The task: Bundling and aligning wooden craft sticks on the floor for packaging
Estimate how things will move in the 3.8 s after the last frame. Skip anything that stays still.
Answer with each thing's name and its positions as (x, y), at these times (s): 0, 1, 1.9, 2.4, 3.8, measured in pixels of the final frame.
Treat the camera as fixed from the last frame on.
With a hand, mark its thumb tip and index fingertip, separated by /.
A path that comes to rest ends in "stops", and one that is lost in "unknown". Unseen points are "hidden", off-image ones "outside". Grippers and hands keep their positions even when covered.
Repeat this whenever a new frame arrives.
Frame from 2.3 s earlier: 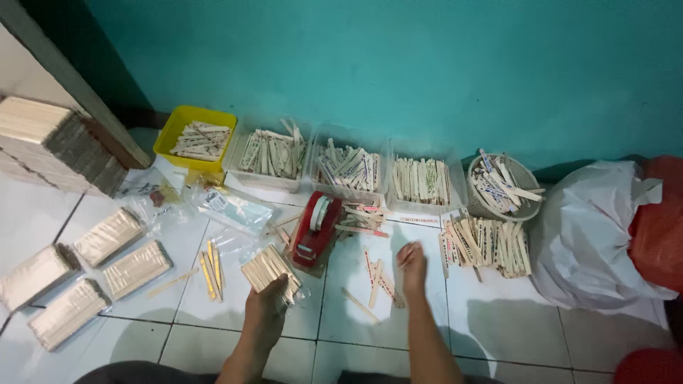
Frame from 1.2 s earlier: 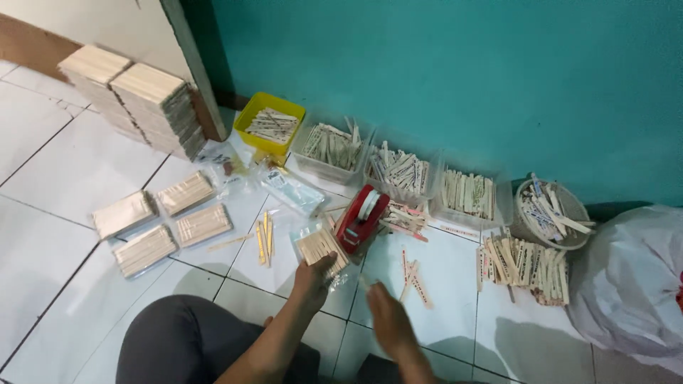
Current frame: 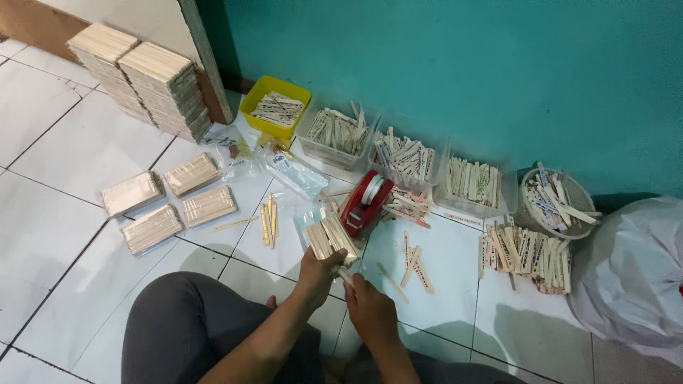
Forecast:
clear plastic bag of wooden craft sticks: (331, 240) (331, 239) (332, 240) (334, 244) (347, 252)
pale wooden craft stick: (346, 276) (349, 275) (350, 276) (357, 270) (362, 277)
left hand: (344, 250)/(337, 235) (343, 254)/(329, 237) (345, 255)/(342, 251) (347, 252)/(345, 250) (357, 263)/(357, 262)
right hand: (345, 287)/(352, 282) (347, 286)/(356, 281) (349, 286)/(356, 276) (357, 275)/(369, 265) (358, 279)/(375, 263)

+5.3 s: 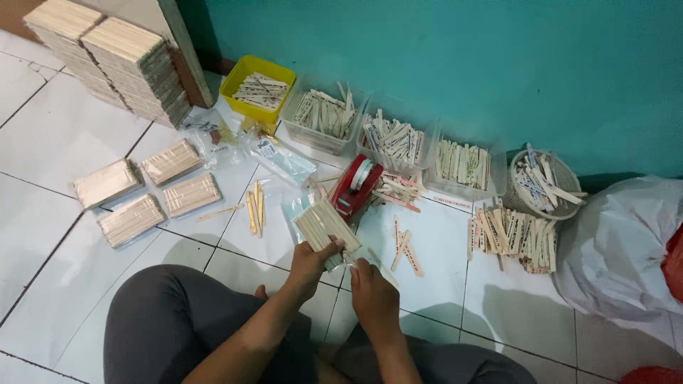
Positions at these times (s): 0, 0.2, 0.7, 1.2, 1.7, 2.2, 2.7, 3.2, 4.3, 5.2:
clear plastic bag of wooden craft sticks: (327, 229) (330, 234) (325, 229) (333, 236) (332, 241) (338, 246) (336, 246) (336, 243) (321, 226) (314, 221)
pale wooden craft stick: (350, 259) (352, 262) (347, 268) (347, 270) (340, 272) hidden hidden hidden hidden hidden
pale wooden craft stick: (400, 251) (400, 251) (400, 251) (400, 251) (400, 251) (400, 251) (400, 251) (400, 251) (401, 242) (415, 233)
left hand: (341, 242)/(338, 239) (345, 247)/(341, 246) (340, 247)/(333, 239) (346, 253)/(344, 248) (343, 249)/(337, 241) (347, 253)/(342, 247) (348, 252)/(346, 243) (347, 247)/(347, 249) (328, 221)/(326, 231) (323, 214)/(318, 228)
right hand: (352, 271)/(357, 264) (352, 272)/(361, 263) (348, 278)/(359, 298) (346, 272)/(342, 285) (339, 275)/(334, 292) (342, 279)/(356, 244) (337, 277)/(350, 265) (334, 278)/(345, 256) (394, 251)/(396, 246) (415, 236)/(415, 240)

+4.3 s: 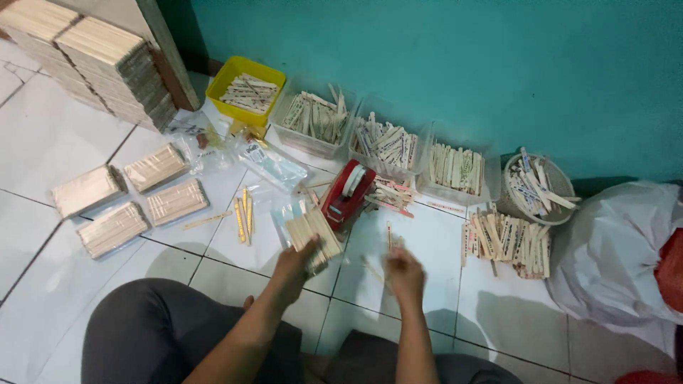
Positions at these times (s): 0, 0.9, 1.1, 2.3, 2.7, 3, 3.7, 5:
pale wooden craft stick: (396, 252) (411, 244) (417, 237) (330, 262) (333, 265) (334, 264) (327, 265) (341, 264)
left hand: (320, 233)/(318, 241) (315, 225)/(311, 238) (317, 227)/(313, 239) (323, 237)/(322, 234) (324, 242)/(319, 236) (325, 242)/(319, 233) (326, 238)/(330, 248) (334, 245)/(333, 233)
right hand: (389, 259)/(390, 254) (409, 243)/(410, 247) (414, 243)/(409, 239) (335, 276)/(334, 268) (334, 278)/(337, 273) (333, 278)/(340, 268) (329, 279)/(332, 270) (343, 277)/(344, 268)

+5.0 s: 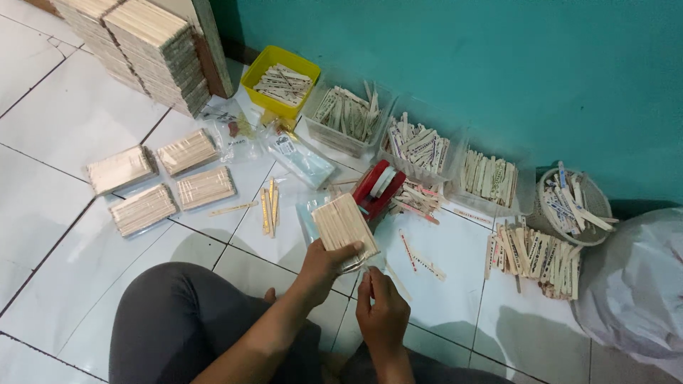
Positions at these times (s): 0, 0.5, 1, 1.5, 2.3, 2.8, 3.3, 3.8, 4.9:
clear plastic bag of wooden craft sticks: (345, 230) (337, 228) (336, 230) (342, 230) (335, 231) (324, 222) (320, 218) (331, 227) (333, 232)
pale wooden craft stick: (365, 266) (356, 267) (354, 265) (356, 265) (355, 266) (358, 267) (387, 267) (349, 265) (349, 267)
left hand: (359, 246)/(358, 232) (356, 249)/(349, 239) (356, 247)/(346, 234) (356, 251)/(356, 242) (350, 252)/(348, 245) (339, 233)/(336, 230) (334, 229)/(333, 223) (346, 238)/(343, 230) (348, 243)/(348, 236)
right hand: (366, 278)/(368, 269) (357, 279)/(359, 271) (356, 277)/(358, 271) (355, 276)/(353, 280) (352, 273)/(353, 281) (366, 277)/(355, 273) (399, 269)/(393, 267) (353, 275)/(353, 279) (350, 275)/(351, 274)

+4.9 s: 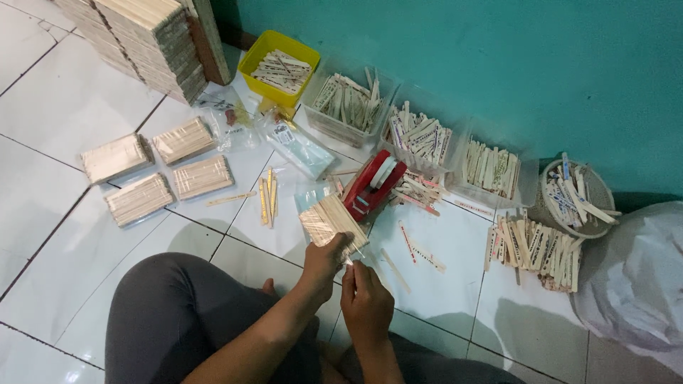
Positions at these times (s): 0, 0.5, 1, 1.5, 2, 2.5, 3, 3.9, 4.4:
clear plastic bag of wooden craft sticks: (333, 225) (334, 223) (338, 225) (347, 226) (338, 224) (336, 223) (340, 224) (338, 227) (358, 236)
left hand: (349, 236)/(348, 229) (350, 238)/(346, 229) (353, 246)/(351, 238) (356, 250)/(351, 243) (350, 242)/(345, 240) (350, 241)/(347, 231) (354, 240)/(351, 241) (355, 244)/(352, 243) (365, 257)/(358, 258)
right hand: (350, 269)/(351, 267) (353, 269)/(355, 266) (352, 276)/(354, 283) (353, 276)/(354, 271) (355, 266)/(345, 268) (351, 270)/(345, 267) (351, 270)/(351, 268) (354, 272)/(362, 267) (328, 293)/(336, 293)

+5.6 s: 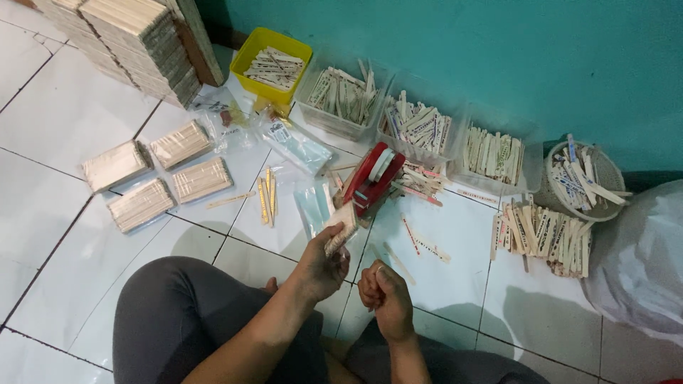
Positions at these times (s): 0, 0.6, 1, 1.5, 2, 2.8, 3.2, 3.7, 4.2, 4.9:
clear plastic bag of wooden craft sticks: (340, 227) (344, 228) (321, 212) (324, 213) (322, 213) (321, 214) (320, 214) (320, 213) (318, 211) (346, 223)
pale wooden craft stick: hidden hidden (407, 283) (391, 287) (439, 200) hidden hidden hidden hidden hidden
craft stick with red print: (411, 236) (411, 236) (411, 236) (411, 236) (411, 236) (411, 236) (405, 224) (400, 233) (384, 245) (352, 269)
left hand: (342, 223)/(339, 235) (342, 227)/(342, 239) (318, 210)/(318, 223) (322, 212)/(323, 225) (320, 211)/(322, 222) (319, 212)/(322, 219) (319, 212)/(319, 219) (322, 211)/(322, 220) (327, 214)/(331, 223) (359, 241)/(361, 229)
right hand: (378, 272)/(374, 289) (385, 271)/(380, 291) (417, 275)/(403, 303) (411, 257)/(396, 283) (478, 209)/(450, 200) (423, 232)/(419, 226) (405, 228)/(404, 225) (417, 217)/(405, 233) (378, 240)/(372, 245) (364, 269)/(363, 270)

